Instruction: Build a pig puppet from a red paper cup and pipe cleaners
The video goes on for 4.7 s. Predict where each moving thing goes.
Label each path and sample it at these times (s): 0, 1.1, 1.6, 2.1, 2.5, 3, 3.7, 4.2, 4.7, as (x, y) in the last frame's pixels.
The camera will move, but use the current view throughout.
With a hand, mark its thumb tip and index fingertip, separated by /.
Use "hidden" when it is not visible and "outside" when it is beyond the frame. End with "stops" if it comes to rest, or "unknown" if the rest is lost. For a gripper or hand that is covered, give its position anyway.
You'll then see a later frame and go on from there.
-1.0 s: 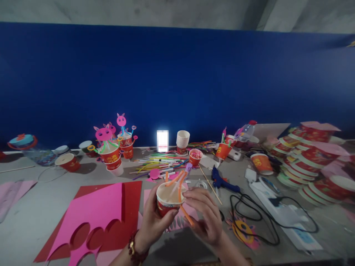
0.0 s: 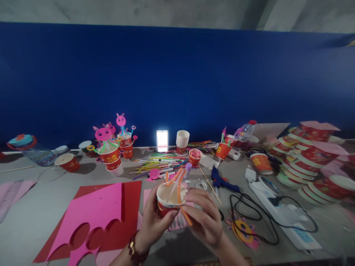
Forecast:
right hand: (189, 212)/(182, 209) (187, 208)/(183, 207) (189, 207)/(183, 207) (188, 208)/(185, 209) (190, 212)/(183, 213) (190, 210)/(185, 210) (183, 207)/(186, 185) (183, 211)/(183, 192) (182, 214)/(183, 197)

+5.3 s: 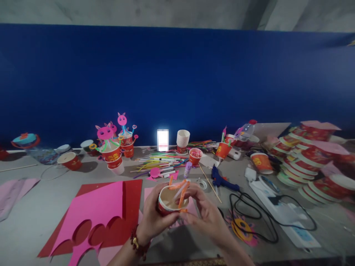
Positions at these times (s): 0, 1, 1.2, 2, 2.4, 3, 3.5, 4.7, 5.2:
red paper cup puppet with orange straws: (171, 202) (170, 200) (166, 198) (165, 197) (169, 197) (170, 198) (170, 199) stops
blue hot glue gun: (221, 181) (221, 181) (221, 181) (226, 174) (228, 204) (215, 212) stops
left hand: (178, 210)/(170, 186) (176, 208)/(166, 186) (171, 204)/(161, 184) (170, 202)/(161, 183) (175, 207)/(166, 185) (178, 210)/(168, 185) stops
right hand: (181, 212)/(183, 199) (193, 209)/(191, 191) (222, 184)/(220, 175) (228, 180)/(224, 172) (227, 212)/(218, 199) (216, 220)/(218, 223) (214, 222)/(220, 224) (215, 222)/(223, 225) (215, 220)/(222, 223)

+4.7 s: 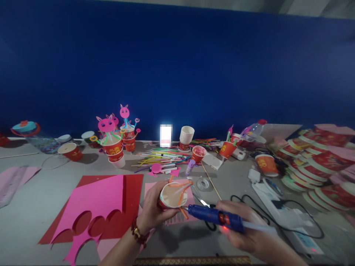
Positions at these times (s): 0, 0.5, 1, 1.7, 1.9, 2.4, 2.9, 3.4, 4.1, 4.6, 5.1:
red paper cup puppet with orange straws: (172, 197) (173, 199) (174, 200) (172, 196) (172, 195) (170, 198) (166, 192) stops
blue hot glue gun: (219, 217) (220, 216) (230, 215) (226, 183) stops
left hand: (179, 209)/(170, 184) (178, 209)/(169, 185) (178, 209)/(170, 186) (177, 203)/(169, 181) (178, 202)/(170, 182) (179, 207)/(168, 183) (173, 204)/(164, 178) (174, 212)/(163, 181) (175, 206)/(167, 183) stops
right hand: (219, 225)/(227, 229) (220, 222)/(226, 226) (231, 222)/(234, 220) (233, 189)/(226, 180) (232, 186)/(226, 176) (183, 213)/(180, 207) (176, 204)/(177, 204) (178, 205)/(178, 205) (177, 204)/(177, 204) (175, 204)/(176, 204) (174, 205)/(175, 206)

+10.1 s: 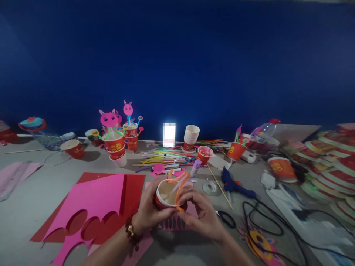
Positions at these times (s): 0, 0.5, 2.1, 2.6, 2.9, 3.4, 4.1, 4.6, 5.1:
red paper cup puppet with orange straws: (169, 196) (168, 196) (162, 219) (164, 218) (166, 218) (169, 219) (167, 219) stops
left hand: (176, 207)/(169, 181) (175, 208)/(168, 181) (174, 203)/(183, 208) (151, 198)/(171, 235) (152, 203)/(172, 236) (158, 210)/(180, 229) (153, 206)/(175, 235) (153, 206)/(169, 241) (151, 205)/(172, 239)
right hand: (178, 211)/(179, 208) (179, 209)/(180, 204) (183, 213)/(177, 203) (182, 212)/(178, 207) (182, 209)/(178, 205) (183, 209)/(180, 205) (185, 213)/(179, 204) (185, 218)/(179, 207) (185, 216)/(179, 206)

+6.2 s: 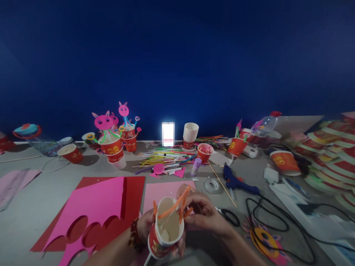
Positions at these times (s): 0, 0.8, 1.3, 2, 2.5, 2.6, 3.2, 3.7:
left hand: (155, 211)/(173, 240) (152, 209)/(174, 241) (152, 208)/(175, 240) (153, 208)/(174, 234) (154, 208)/(176, 233) (153, 208)/(176, 235) (154, 205)/(177, 229) (154, 207)/(174, 235)

